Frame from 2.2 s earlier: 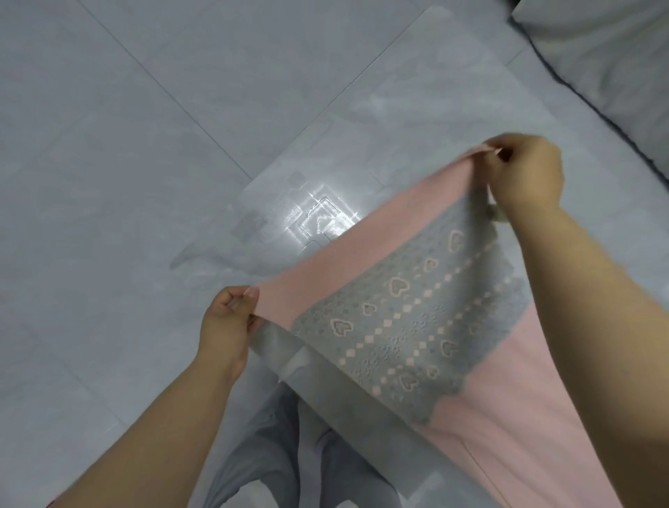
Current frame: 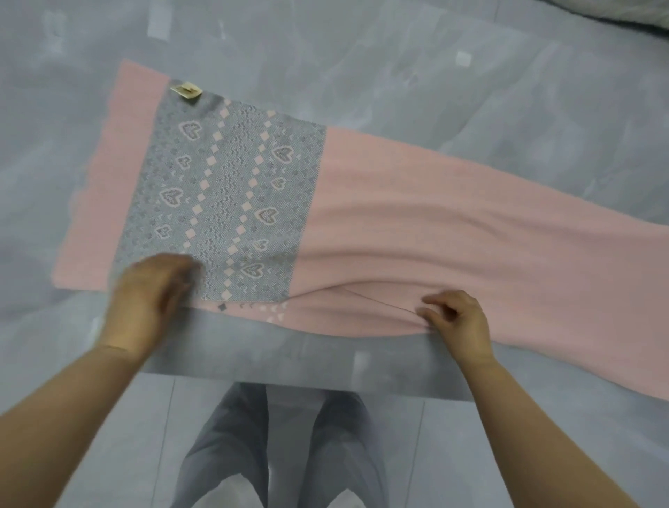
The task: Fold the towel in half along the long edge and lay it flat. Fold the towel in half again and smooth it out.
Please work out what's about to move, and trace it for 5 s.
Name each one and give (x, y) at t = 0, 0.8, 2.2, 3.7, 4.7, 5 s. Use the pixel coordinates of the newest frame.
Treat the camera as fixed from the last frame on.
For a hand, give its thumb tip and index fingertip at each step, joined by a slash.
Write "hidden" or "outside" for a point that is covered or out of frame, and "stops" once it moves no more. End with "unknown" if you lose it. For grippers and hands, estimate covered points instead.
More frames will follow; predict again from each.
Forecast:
pink towel with gray patterned band: (387, 241) (382, 244) (471, 259) (468, 265) (496, 278) (500, 281)
left hand: (194, 275)/(196, 266) (222, 304)/(215, 307) (441, 336)/(442, 311) (480, 361)/(493, 344) (513, 374)/(512, 337) (536, 344)/(530, 311)
right hand: (418, 313)/(420, 303) (465, 353)/(462, 357) (655, 355)/(628, 344) (650, 375)/(652, 379) outside outside

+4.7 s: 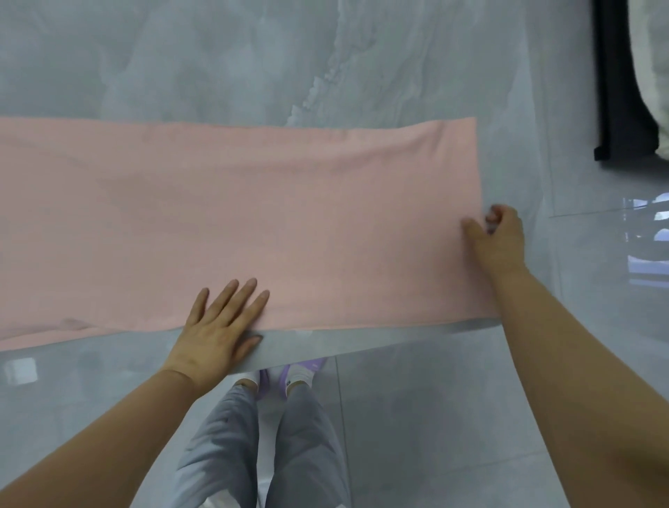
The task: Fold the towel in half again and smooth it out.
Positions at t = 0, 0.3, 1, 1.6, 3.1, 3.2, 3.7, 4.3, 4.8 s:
pink towel with gray patterned band: (209, 225) (210, 227) (282, 231) (285, 223) (287, 230) (281, 235) (262, 225) (229, 221) (161, 232)
left hand: (258, 328)/(261, 287) (258, 288)/(261, 251) (286, 165)/(281, 151) (300, 195)/(310, 180) (296, 126)/(297, 129) (297, 145)/(300, 136) (271, 133)/(273, 129) (203, 125)/(195, 118) (116, 156)/(130, 151)
right hand: (463, 221)/(491, 211) (451, 127)/(457, 131) (484, 121)/(488, 113) (521, 133)/(509, 133) (484, 116)/(489, 101) (467, 118)/(470, 107) (402, 146)/(426, 120) (346, 254)/(359, 214) (196, 154)/(194, 140)

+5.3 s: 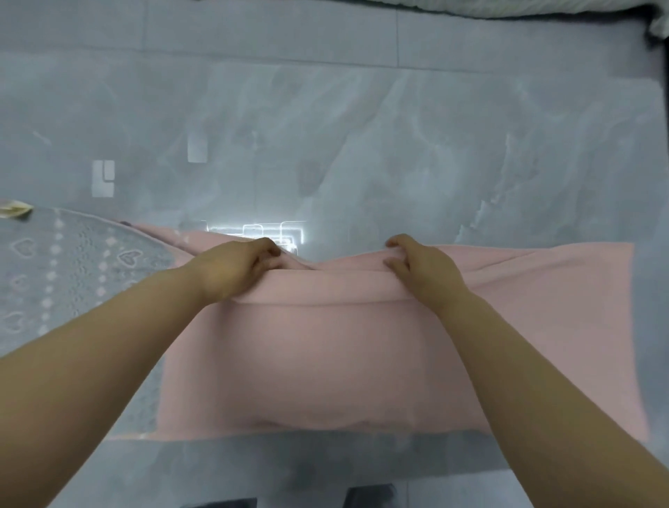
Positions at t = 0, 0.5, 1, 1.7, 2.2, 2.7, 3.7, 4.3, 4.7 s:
pink towel with gray patterned band: (308, 346) (312, 330) (317, 332) (314, 331) (293, 321) (282, 330) (248, 339) (231, 341) (218, 328)
left hand: (277, 255)/(281, 251) (257, 211)/(252, 215) (272, 214)/(260, 218) (232, 216)/(230, 210) (252, 419)/(262, 400) (230, 435)/(250, 409) (232, 426)/(226, 431) (8, 401)/outside outside
right hand: (385, 256)/(388, 243) (392, 209)/(399, 211) (444, 230)/(451, 229) (372, 396)/(361, 381) (396, 417)/(381, 392) (383, 445)/(373, 426) (320, 448)/(324, 417) (221, 439)/(216, 411) (115, 450)/(115, 396)

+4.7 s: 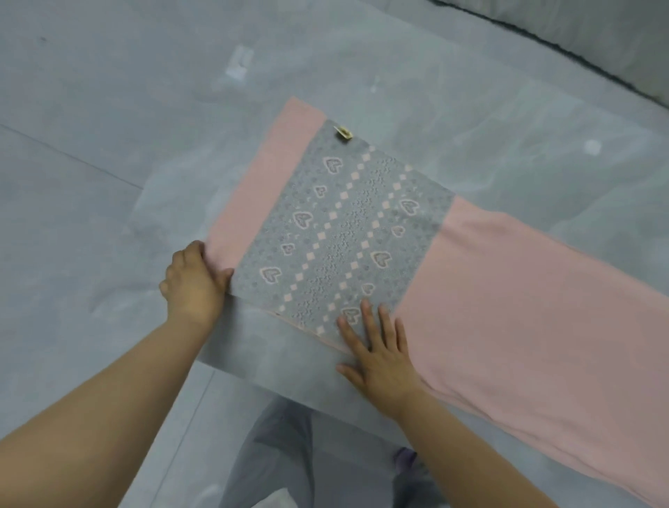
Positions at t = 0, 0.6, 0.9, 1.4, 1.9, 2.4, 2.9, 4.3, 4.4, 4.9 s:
pink towel with gray patterned band: (455, 299) (537, 312) outside outside outside outside outside outside outside outside
left hand: (226, 270)/(197, 249) (399, 303)/(412, 307) (660, 427)/outside outside outside outside outside outside outside outside
right hand: (339, 359)/(345, 314) (380, 261)/(404, 236) (656, 361)/(634, 317) outside outside outside outside outside outside outside/(661, 472)

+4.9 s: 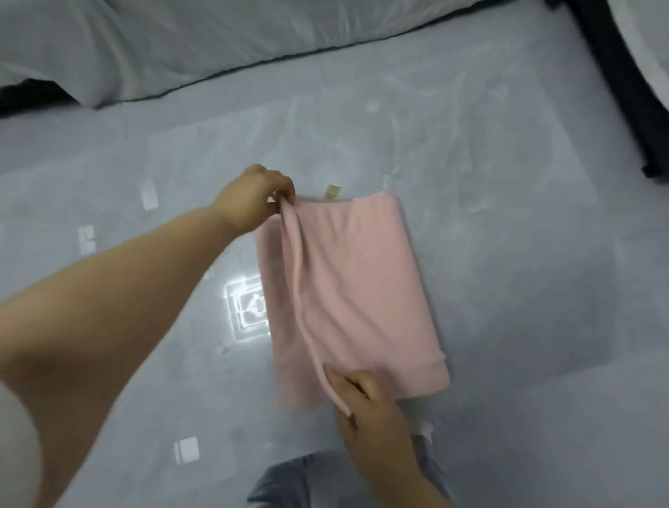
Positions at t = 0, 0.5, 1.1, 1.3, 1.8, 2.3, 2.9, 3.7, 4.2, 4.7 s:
pink towel with gray patterned band: (350, 299) (326, 301) (331, 304) (335, 303) (336, 307) (332, 302) (330, 307) (313, 138) (336, 198) (332, 194)
left hand: (275, 207)/(288, 201) (227, 236)/(250, 228) (272, 241)/(238, 226) (318, 248)/(297, 208) (392, 279)/(398, 238) (297, 363)/(262, 329) (290, 346)/(287, 342) (260, 167)/(232, 148) (306, 242)/(312, 251) (338, 299)/(343, 232)
right hand: (335, 407)/(321, 367) (274, 414)/(269, 387) (415, 382)/(425, 408) (434, 373)/(430, 385) (418, 394)/(438, 415) (397, 346)/(404, 342) (388, 336)/(392, 320) (400, 99)/(384, 88) (412, 210)/(416, 207) (387, 202)/(398, 197)

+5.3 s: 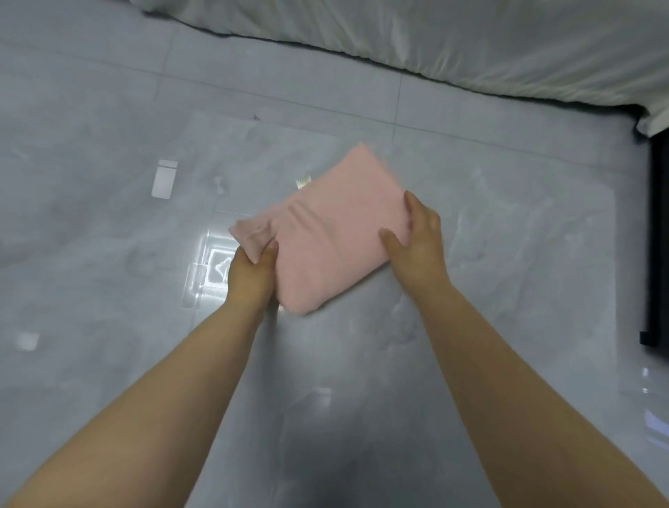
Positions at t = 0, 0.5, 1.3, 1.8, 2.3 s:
pink towel with gray patterned band: (329, 230) (332, 237) (357, 256) (559, 210) (535, 228)
left hand: (278, 236)/(277, 229) (249, 222)/(253, 231) (315, 240)/(301, 244) (525, 168)/(504, 175) (521, 266)/(524, 209)
right hand: (379, 230)/(410, 197) (407, 216)/(416, 233) (418, 245)/(413, 249) (645, 235)/(623, 234) (558, 249)/(580, 223)

